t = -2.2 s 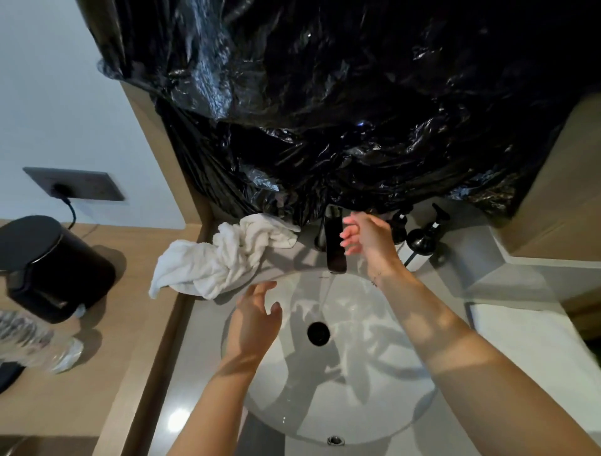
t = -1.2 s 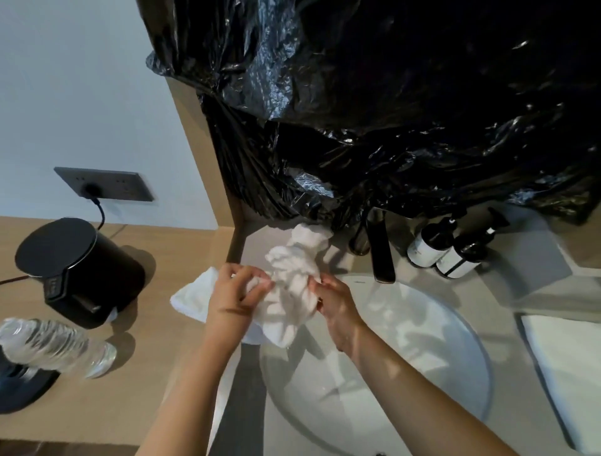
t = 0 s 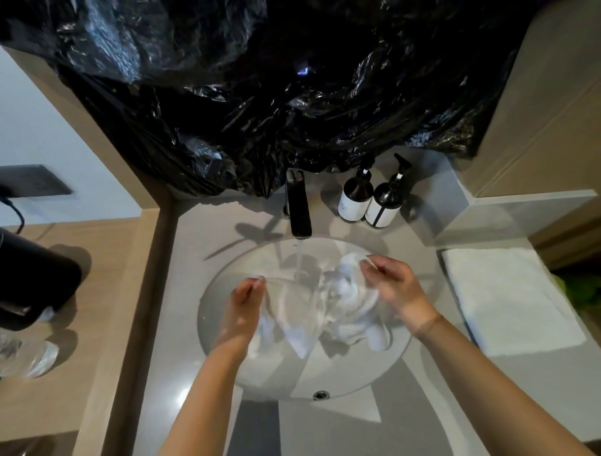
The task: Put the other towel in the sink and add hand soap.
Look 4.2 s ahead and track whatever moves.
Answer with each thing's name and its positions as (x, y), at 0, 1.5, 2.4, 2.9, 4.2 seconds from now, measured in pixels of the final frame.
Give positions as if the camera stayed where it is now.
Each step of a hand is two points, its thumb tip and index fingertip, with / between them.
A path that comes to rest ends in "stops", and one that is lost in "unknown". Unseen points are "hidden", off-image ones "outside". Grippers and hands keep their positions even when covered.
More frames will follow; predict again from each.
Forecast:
white towel: (315, 308) (295, 306) stops
dark soap pump bottle with white label: (386, 202) (386, 202) (388, 263) (358, 315) (378, 264)
left hand: (260, 278)/(266, 294) (295, 279)/(287, 261) (286, 292)/(278, 270) (294, 268)/(309, 256) (294, 274)/(292, 257)
right hand: (359, 260)/(365, 281) (366, 254)/(365, 236) (370, 276)/(391, 241) (353, 332)/(343, 293) (358, 276)/(377, 244)

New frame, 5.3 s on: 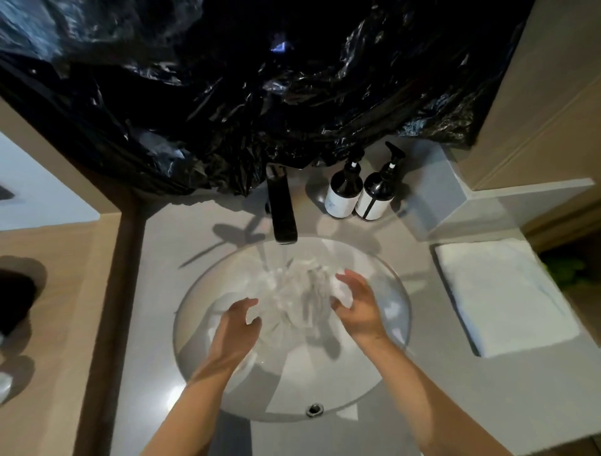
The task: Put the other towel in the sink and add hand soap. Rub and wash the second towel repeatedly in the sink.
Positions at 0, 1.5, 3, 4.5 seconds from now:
white towel: (286, 306) (310, 304) (294, 307) (295, 317)
left hand: (255, 316)/(255, 296) (305, 296)/(297, 297) (288, 295)/(293, 297) (293, 335)/(281, 314)
right hand: (332, 298)/(337, 277) (341, 264)/(337, 270) (317, 290)/(319, 300) (297, 320)/(293, 292)

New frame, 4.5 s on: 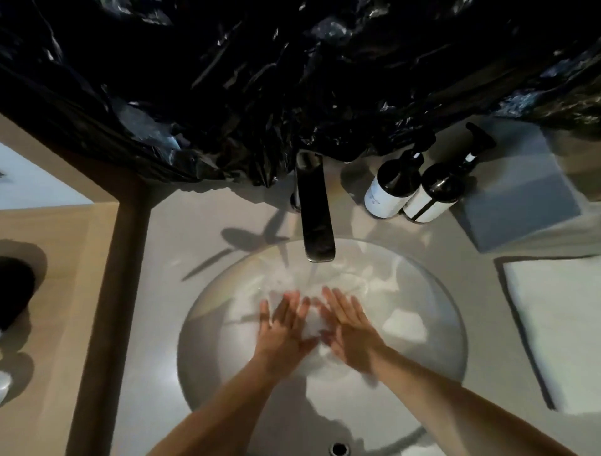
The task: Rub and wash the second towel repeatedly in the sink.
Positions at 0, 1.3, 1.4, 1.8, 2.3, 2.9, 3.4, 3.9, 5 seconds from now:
white towel: (317, 324) (337, 337) (351, 339) (360, 334) (321, 332) (313, 314) (329, 326) (365, 331) (317, 319)
left hand: (315, 346)/(301, 317) (311, 326)/(289, 342) (313, 322)/(294, 344) (290, 272)/(301, 281) (295, 312)/(295, 305) (297, 322)/(289, 309) (325, 293)/(305, 312) (363, 271)/(313, 295) (308, 355)/(306, 340)
right hand: (320, 331)/(317, 296) (355, 297)/(378, 316) (371, 284)/(378, 313) (519, 191)/(505, 250) (362, 315)/(372, 318) (325, 321)/(327, 316) (361, 277)/(355, 296) (442, 220)/(415, 244) (338, 317)/(327, 306)

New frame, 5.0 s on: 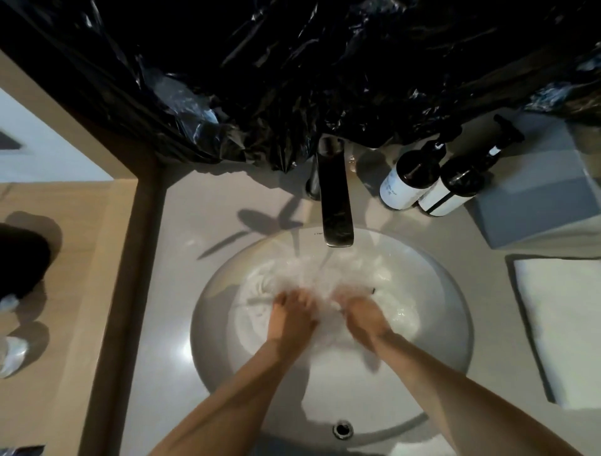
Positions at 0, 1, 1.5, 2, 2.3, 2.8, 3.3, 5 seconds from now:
white towel: (324, 306) (322, 330) (350, 327) (386, 333) (341, 339) (316, 303) stops
left hand: (314, 339)/(312, 326) (315, 301)/(308, 318) (279, 274)/(288, 302) (239, 108)/(268, 210) (284, 272)/(292, 277) (312, 308)/(303, 278) (298, 296)/(294, 292) (284, 308)/(289, 313)
right hand: (345, 305)/(334, 294) (344, 297)/(328, 313) (423, 272)/(409, 286) outside/(525, 176) (388, 283)/(389, 309) (330, 309)/(339, 281) (339, 295)/(338, 302) (333, 292)/(318, 289)

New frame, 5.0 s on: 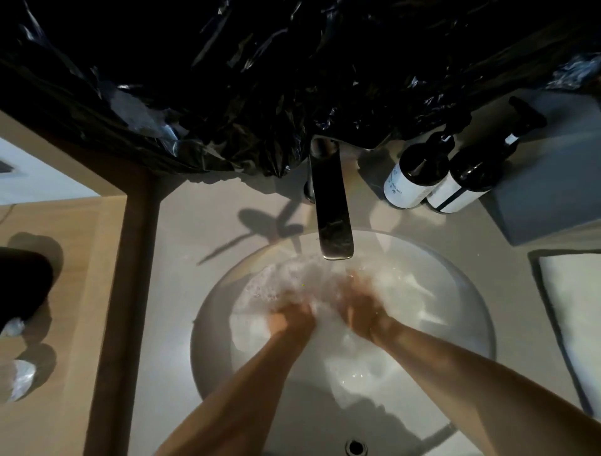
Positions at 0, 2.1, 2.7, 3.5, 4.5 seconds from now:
white towel: (324, 308) (333, 322) (385, 332) (351, 312) (331, 313)
left hand: (289, 317)/(296, 321) (323, 320)/(304, 291) (317, 291)/(325, 306) (296, 293)/(276, 298) (297, 300)/(299, 293)
right hand: (340, 298)/(325, 295) (349, 296)/(347, 290) (492, 226)/(467, 223) (403, 261)/(414, 286) (340, 298)/(340, 301)

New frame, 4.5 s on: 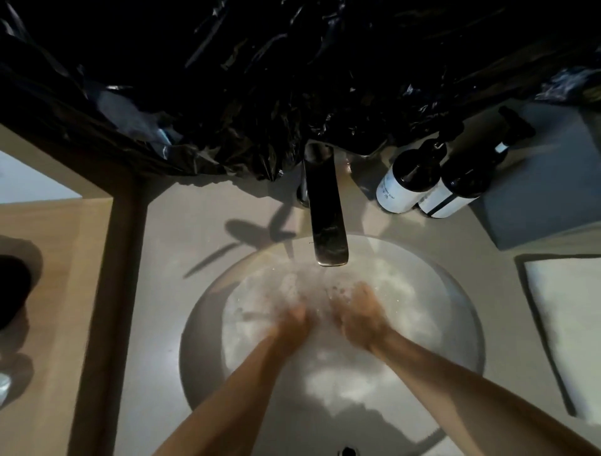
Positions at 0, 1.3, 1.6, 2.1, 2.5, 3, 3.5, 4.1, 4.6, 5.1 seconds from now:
white towel: (323, 318) (323, 331) (319, 333) (321, 359) (318, 365) (317, 369) (318, 370) (316, 369) (317, 336) (315, 321)
left hand: (289, 304)/(291, 298) (307, 305)/(300, 308) (311, 308)/(301, 317) (318, 353)/(291, 360) (314, 351)/(295, 359) (313, 351)/(293, 358) (316, 350)/(305, 350) (305, 370)/(292, 332) (305, 293)/(298, 303) (295, 297)/(290, 293)
right hand: (332, 302)/(333, 305) (318, 322)/(325, 323) (323, 336)/(323, 302) (338, 314)/(328, 304) (312, 321)/(317, 312) (318, 332)/(325, 332) (320, 329)/(330, 346) (297, 258)/(309, 288) (322, 321)/(330, 312) (322, 306)/(318, 309)

